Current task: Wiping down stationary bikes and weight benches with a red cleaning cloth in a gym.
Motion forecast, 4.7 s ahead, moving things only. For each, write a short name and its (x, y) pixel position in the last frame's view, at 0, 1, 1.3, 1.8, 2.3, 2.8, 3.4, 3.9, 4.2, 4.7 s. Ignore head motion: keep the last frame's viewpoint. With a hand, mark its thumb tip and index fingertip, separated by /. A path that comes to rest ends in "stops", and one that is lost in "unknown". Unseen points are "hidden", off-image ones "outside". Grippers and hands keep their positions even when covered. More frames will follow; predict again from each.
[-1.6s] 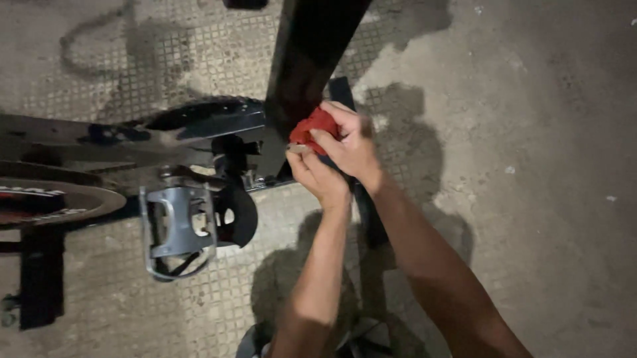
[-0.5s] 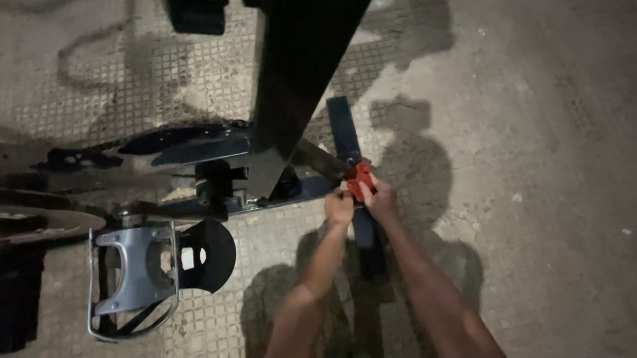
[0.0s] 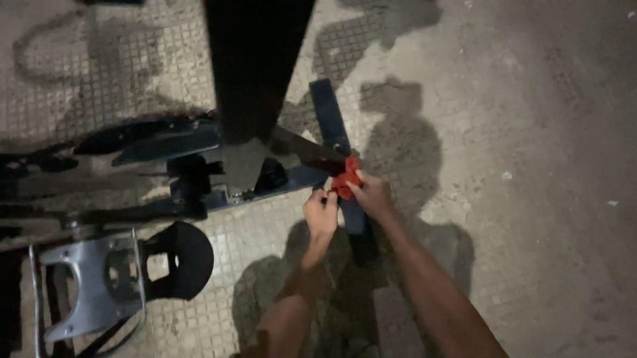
red cleaning cloth: (347, 178) (358, 179) (358, 170) (345, 166) (347, 170) (354, 214) (368, 222) (362, 219) (351, 186) (348, 189)
left hand: (333, 190)/(331, 193) (354, 205)/(351, 188) (350, 188)/(348, 177) (346, 191)/(344, 183) (356, 200)/(347, 180) (355, 222)/(348, 204) (371, 242)/(363, 219) (362, 236)/(355, 215) (355, 207)/(342, 181) (349, 210)/(339, 183)
right hand: (352, 180)/(357, 170) (357, 200)/(371, 171) (369, 187)/(368, 162) (365, 187)/(360, 173) (356, 197)/(359, 171) (366, 237)/(365, 214) (376, 245)/(378, 232) (367, 242)/(370, 228) (356, 207)/(357, 203) (353, 213)/(353, 200)

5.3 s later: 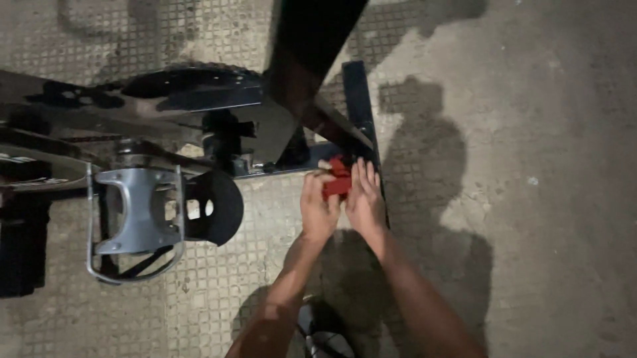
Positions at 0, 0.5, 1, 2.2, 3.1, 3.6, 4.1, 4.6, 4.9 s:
red cleaning cloth: (337, 179) (314, 150) (310, 148) (300, 162) (300, 152) (302, 155) stops
left hand: (334, 190)/(331, 177) (314, 174)/(305, 146) (302, 183)/(287, 152) (299, 198)/(284, 164) (302, 184)/(289, 151) (307, 189)/(294, 157) (304, 178)/(299, 151) (309, 194)/(301, 153) (310, 189)/(299, 153)
right hand: (352, 188)/(356, 163) (319, 190)/(323, 159) (307, 191)/(307, 153) (304, 206)/(304, 159) (303, 198)/(306, 152) (309, 191)/(314, 156) (308, 183)/(315, 146) stops

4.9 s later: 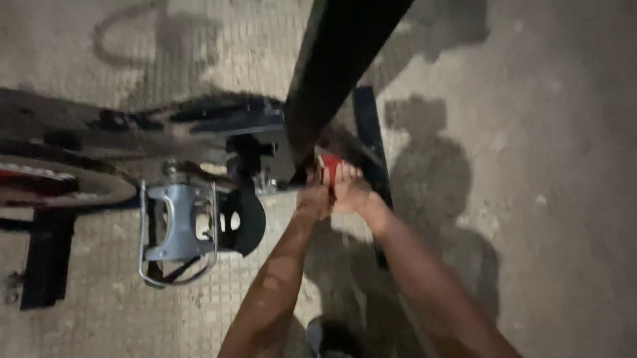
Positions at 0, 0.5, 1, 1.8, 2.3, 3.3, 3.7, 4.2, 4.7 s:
red cleaning cloth: (330, 165) (330, 163) (341, 168) (347, 170) (382, 191) (303, 215) (241, 155) (252, 158) (259, 145)
left hand: (333, 202)/(324, 166) (330, 204)/(322, 165) (336, 208)/(322, 167) (350, 192)/(347, 188) (387, 212)/(382, 191) (256, 203)/(254, 198) (255, 177)/(241, 169) (230, 159)/(242, 154) (264, 169)/(252, 141)
right hand: (334, 195)/(341, 160) (333, 213)/(343, 167) (340, 211)/(345, 164) (349, 216)/(361, 175) (373, 248)/(376, 217) (306, 206)/(314, 207) (282, 163)/(287, 145) (262, 162)/(268, 135) (263, 171)/(267, 138)

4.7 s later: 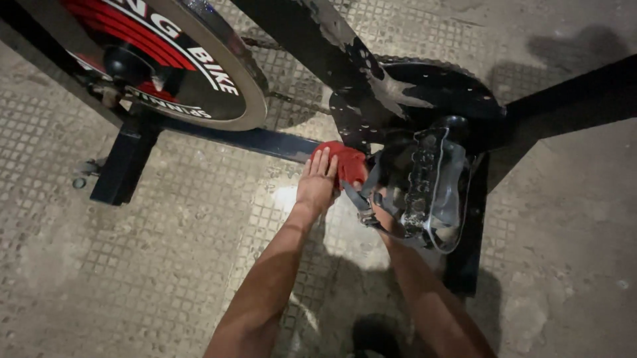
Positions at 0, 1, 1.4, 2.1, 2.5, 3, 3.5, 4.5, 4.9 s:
red cleaning cloth: (341, 162) (331, 165) (311, 169) (293, 172) (289, 165) (286, 169) (183, 176) (185, 64) (133, 34)
left hand: (336, 188)/(334, 155) (327, 200)/(328, 168) (306, 210)/(303, 174) (296, 219)/(296, 185) (292, 201)/(282, 167) (275, 208)/(259, 164) (229, 199)/(204, 154) (210, 82)/(179, 44) (146, 73)/(92, 30)
right hand: (336, 192)/(354, 159) (329, 212)/(339, 174) (311, 214)/(320, 176) (302, 224)/(305, 187) (297, 217)/(303, 174) (299, 197)/(303, 168) (253, 182)/(273, 141) (243, 91)/(232, 78) (201, 72)/(188, 74)

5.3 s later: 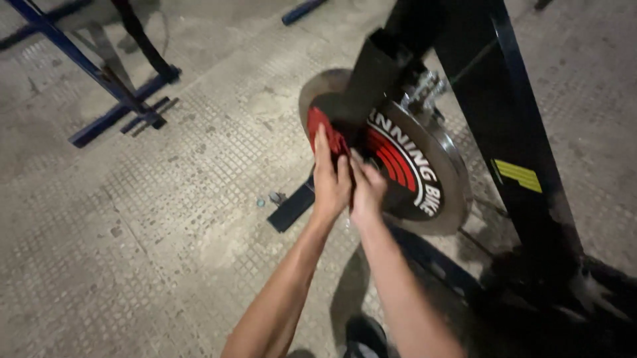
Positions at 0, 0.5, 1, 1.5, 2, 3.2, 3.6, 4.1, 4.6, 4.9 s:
red cleaning cloth: (326, 134) (329, 153) (319, 154) (338, 182) (366, 171) (347, 185) (346, 194) (329, 135) (334, 136) (329, 128)
left hand: (343, 159)/(319, 125) (345, 168)/(319, 138) (339, 168)/(316, 141) (344, 194)/(328, 176) (362, 188)/(357, 166) (351, 196)/(330, 176) (341, 185)/(332, 189) (337, 162)/(321, 125) (331, 137)/(336, 122) (315, 119)/(328, 110)
right hand: (355, 162)/(351, 158) (358, 166)/(355, 159) (347, 171)/(344, 176) (362, 186)/(362, 190) (379, 201)/(374, 195) (371, 204)/(360, 197) (370, 202)/(357, 194) (384, 178)/(380, 171) (350, 167)/(348, 162) (338, 156)/(336, 154)

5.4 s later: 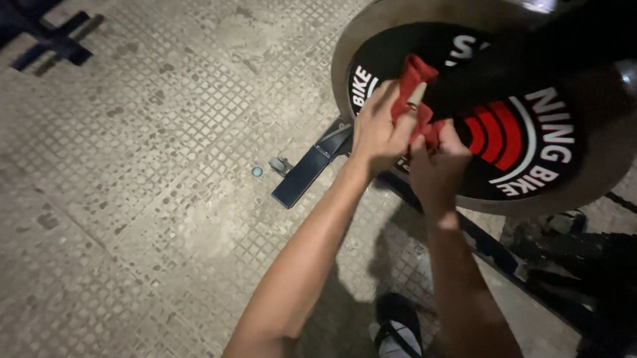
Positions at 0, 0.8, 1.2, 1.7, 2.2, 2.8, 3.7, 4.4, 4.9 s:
red cleaning cloth: (415, 99) (378, 129) (336, 151) (320, 166) (331, 168) (288, 184) (289, 201) (184, 176) outside
left hand: (411, 112)/(419, 83) (364, 141)/(368, 109) (337, 178)/(326, 136) (325, 194)/(312, 160) (326, 185)/(323, 168) (296, 194)/(279, 186) (289, 219)/(273, 197) (169, 206)/(142, 170) unknown
right hand: (420, 131)/(423, 116) (359, 174)/(396, 143) (333, 185)/(359, 159) (308, 201)/(309, 183) (317, 196)/(323, 179) (301, 215)/(307, 193) (297, 224)/(299, 225) (220, 201)/(216, 204) outside

